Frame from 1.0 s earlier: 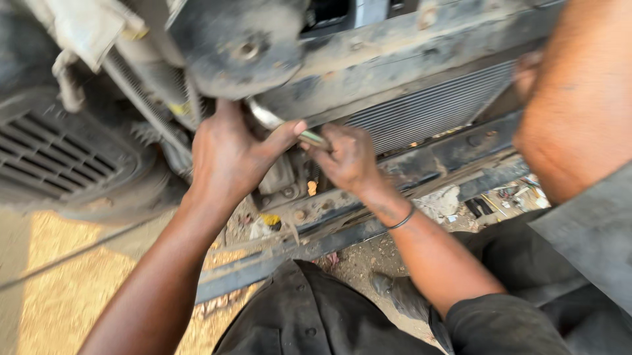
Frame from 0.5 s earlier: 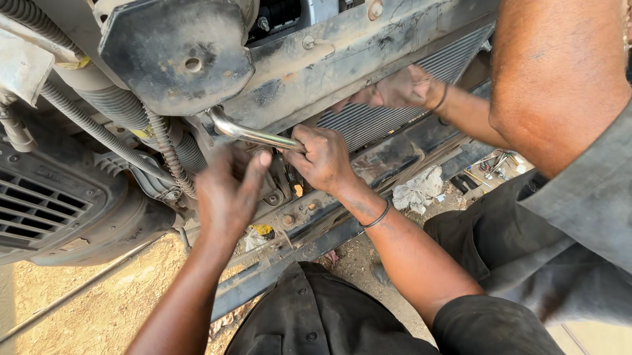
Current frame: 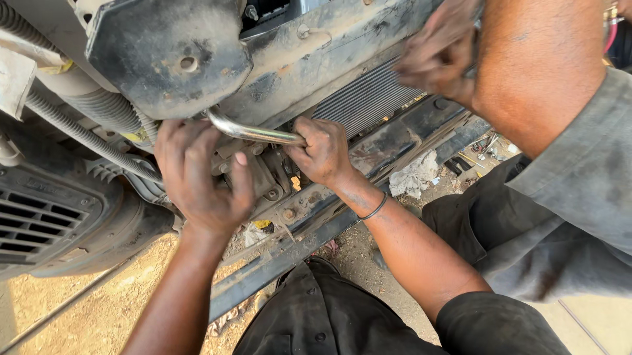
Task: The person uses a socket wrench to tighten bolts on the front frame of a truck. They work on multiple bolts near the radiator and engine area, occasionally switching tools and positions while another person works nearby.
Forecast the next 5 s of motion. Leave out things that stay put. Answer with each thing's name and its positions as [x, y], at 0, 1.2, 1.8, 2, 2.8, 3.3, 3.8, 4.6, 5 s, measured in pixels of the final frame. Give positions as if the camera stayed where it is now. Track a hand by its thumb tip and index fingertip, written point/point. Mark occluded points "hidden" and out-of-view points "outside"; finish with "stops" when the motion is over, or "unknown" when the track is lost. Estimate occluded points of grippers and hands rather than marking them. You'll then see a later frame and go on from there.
L-shaped chrome socket wrench handle: [265, 135] [278, 132] [266, 148] [272, 225] [310, 290] [383, 354] [365, 354] outside outside
left hand: [242, 152]/[224, 138] [228, 132]/[218, 105] [241, 145]/[227, 122] [256, 225]/[246, 213] [289, 287]/[292, 277] [361, 347]/[365, 338] outside/[334, 347] [306, 324]/[305, 320] [313, 324]/[313, 318]
right hand: [290, 138]/[306, 143] [288, 137]/[305, 143] [249, 161]/[271, 158] [271, 248]/[279, 232] [293, 292]/[305, 298] [369, 353]/[373, 353] [342, 344]/[350, 350] [314, 348]/outside outside

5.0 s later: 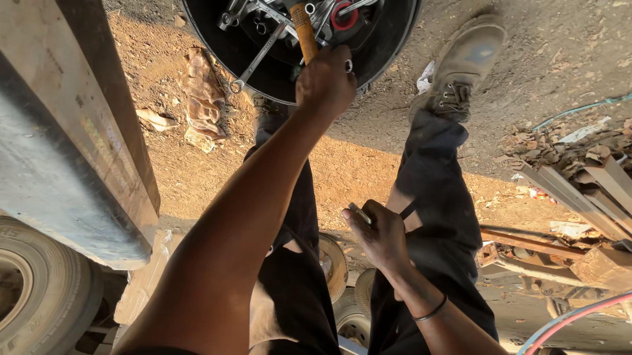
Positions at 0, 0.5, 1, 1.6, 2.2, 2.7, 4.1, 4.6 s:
L-shaped chrome socket wrench handle: [362, 216] [361, 218] [358, 219] [355, 218] [356, 218] [355, 220] [364, 219] [447, 295]
chrome socket extension bar: hidden hidden hidden hidden hidden hidden [337, 125] [371, 217]
left hand: [349, 76]/[344, 61] [357, 56]/[342, 46] [350, 54]/[343, 41] [330, 41]/[329, 37] [286, 54]/[271, 30] [287, 57]/[272, 30] [328, 123]/[343, 115] [361, 184]/[372, 177]
right hand: [346, 211]/[367, 229] [342, 214]/[365, 231] [341, 217]/[365, 232] [338, 215]/[360, 231] [339, 216]/[362, 231] [339, 218]/[360, 232] [349, 214]/[365, 231] [456, 332]/outside

